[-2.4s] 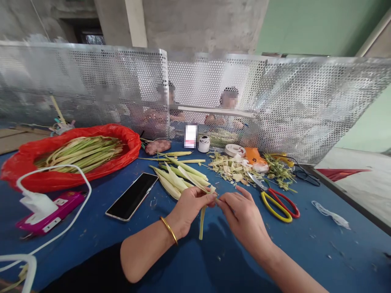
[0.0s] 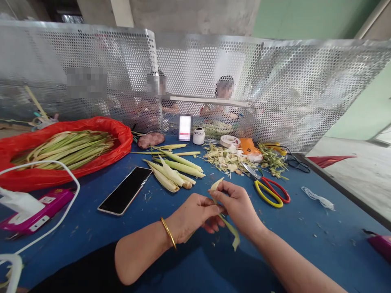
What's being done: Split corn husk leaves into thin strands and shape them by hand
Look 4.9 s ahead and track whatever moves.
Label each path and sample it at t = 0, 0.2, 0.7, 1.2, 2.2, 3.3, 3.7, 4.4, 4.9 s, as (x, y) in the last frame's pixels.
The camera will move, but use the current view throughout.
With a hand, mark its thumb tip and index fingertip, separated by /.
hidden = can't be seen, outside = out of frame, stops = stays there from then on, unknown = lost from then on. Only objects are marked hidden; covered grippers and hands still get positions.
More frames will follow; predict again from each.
pale green knotted corn husk strips: (219, 209) (207, 190) (203, 188) (201, 185) (200, 185) (190, 174) (189, 180) (189, 181) (189, 184)
left hand: (228, 206)/(224, 218) (209, 181)/(216, 193) (213, 183)/(210, 187) (205, 177)/(208, 183) (202, 179)/(207, 184) (194, 175)/(197, 173) (193, 179)/(195, 176) (194, 182)/(196, 179) (195, 182)/(196, 184)
right hand: (212, 190)/(215, 197) (224, 178)/(221, 184) (212, 194)/(214, 205) (213, 192)/(211, 201) (215, 190)/(213, 196) (199, 192)/(198, 192) (189, 194)/(193, 207) (200, 190)/(198, 186) (199, 186)/(200, 198)

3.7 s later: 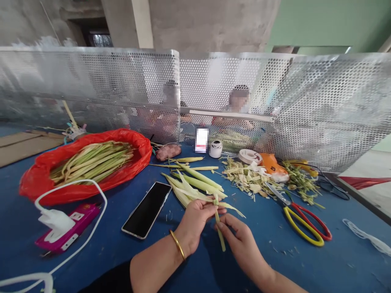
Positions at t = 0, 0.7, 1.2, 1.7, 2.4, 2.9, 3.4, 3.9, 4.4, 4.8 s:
pale green knotted corn husk strips: (216, 204) (217, 207) (217, 210) (227, 226) (214, 204) (232, 218) (231, 224) (231, 237) (216, 221) (211, 215)
left hand: (223, 205)/(223, 200) (224, 209)/(224, 204) (224, 209)/(224, 210) (234, 220)/(232, 228) (218, 203)/(218, 201) (236, 226)/(236, 213) (238, 225)/(236, 221) (243, 239)/(239, 255) (224, 208)/(227, 218) (214, 203)/(219, 207)
right hand: (217, 221)/(220, 235) (232, 219)/(228, 212) (229, 214)/(229, 227) (237, 205)/(238, 210) (230, 209)/(234, 221) (233, 209)/(235, 214) (230, 217)/(235, 224) (229, 216)/(232, 226) (228, 248)/(215, 244) (226, 250)/(214, 244)

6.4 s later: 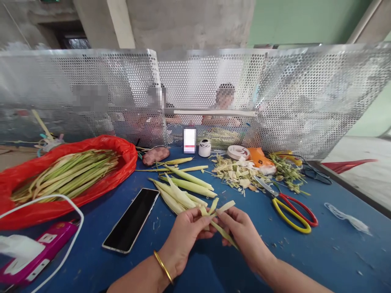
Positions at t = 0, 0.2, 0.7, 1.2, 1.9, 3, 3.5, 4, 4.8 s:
pale green knotted corn husk strips: (212, 218) (202, 210) (208, 218) (215, 221) (205, 213) (209, 214) (212, 218) (221, 236) (228, 247)
left hand: (214, 216)/(215, 215) (206, 206)/(206, 207) (215, 218)/(212, 219) (222, 227)/(220, 225) (209, 214)/(208, 216) (213, 218)/(211, 216) (214, 224)/(217, 228) (215, 242)/(214, 254) (234, 248)/(227, 263)
right hand: (214, 210)/(215, 219) (214, 220)/(215, 220) (217, 223)/(209, 222) (219, 209)/(221, 222) (220, 218)/(212, 221) (221, 217)/(226, 230) (220, 217)/(222, 221) (220, 216)/(223, 228) (221, 206)/(220, 210)

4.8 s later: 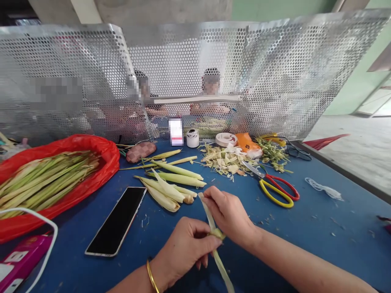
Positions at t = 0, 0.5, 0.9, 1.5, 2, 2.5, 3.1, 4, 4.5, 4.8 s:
pale green knotted corn husk strips: (216, 234) (203, 215) (187, 200) (189, 200) (187, 201) (193, 205) (194, 207) (206, 228) (201, 220) (209, 227)
left hand: (222, 235)/(216, 250) (208, 213)/(205, 226) (188, 194)/(191, 206) (195, 201)/(197, 209) (191, 196)/(192, 196) (197, 200)/(198, 208) (199, 201)/(199, 210) (217, 224)/(214, 244) (208, 213)/(212, 227) (214, 225)/(215, 238)
right hand: (208, 196)/(207, 200) (205, 194)/(209, 202) (195, 227)/(192, 224) (189, 227)/(192, 240) (187, 249)/(196, 261) (204, 210)/(204, 220) (208, 213)/(216, 225) (207, 204)/(206, 206) (203, 203)/(209, 215) (206, 201)/(214, 212)

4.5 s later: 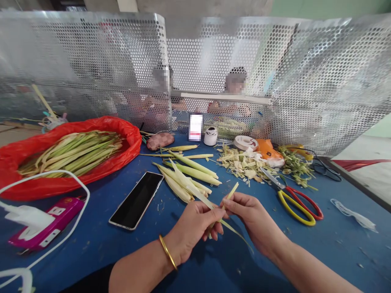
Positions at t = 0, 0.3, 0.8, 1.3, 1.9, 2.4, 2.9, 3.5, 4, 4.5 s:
pale green knotted corn husk strips: (219, 214) (226, 222) (210, 191) (214, 198) (209, 191) (212, 201) (218, 210) (221, 218) (217, 210) (220, 216)
left hand: (227, 210)/(228, 224) (233, 222)/(231, 234) (217, 195)/(218, 189) (219, 198)/(220, 195) (214, 195)/(216, 190) (219, 204)/(218, 202) (222, 204)/(217, 222) (228, 229)/(220, 247) (222, 203)/(224, 218) (228, 215)/(228, 224)
right hand: (222, 199)/(226, 211) (225, 198)/(232, 209) (224, 208)/(222, 213) (216, 214)/(215, 229) (222, 213)/(223, 214) (223, 210)/(227, 226) (222, 203)/(218, 200) (217, 206)/(225, 219) (231, 191)/(230, 183) (220, 198)/(225, 211)

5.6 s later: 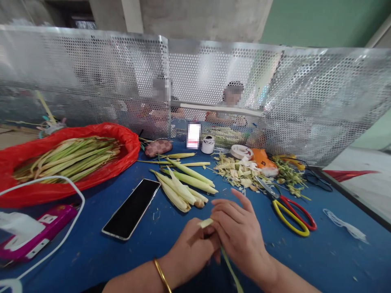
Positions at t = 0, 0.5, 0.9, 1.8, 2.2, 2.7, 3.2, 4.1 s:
pale green knotted corn husk strips: (218, 236) (208, 212) (204, 207) (206, 207) (205, 206) (205, 207) (205, 208) (215, 224)
left hand: (223, 236)/(221, 257) (218, 207)/(213, 220) (211, 200)/(213, 206) (214, 210)/(217, 205) (213, 210)/(214, 201) (212, 199)/(213, 201) (215, 203)/(213, 208) (221, 221)/(222, 233)
right hand: (219, 215)/(213, 222) (212, 222)/(223, 240) (224, 212)/(222, 213) (207, 222)/(214, 242) (207, 224)/(213, 243) (213, 224)/(215, 234) (218, 215)/(217, 225) (227, 199)/(227, 192)

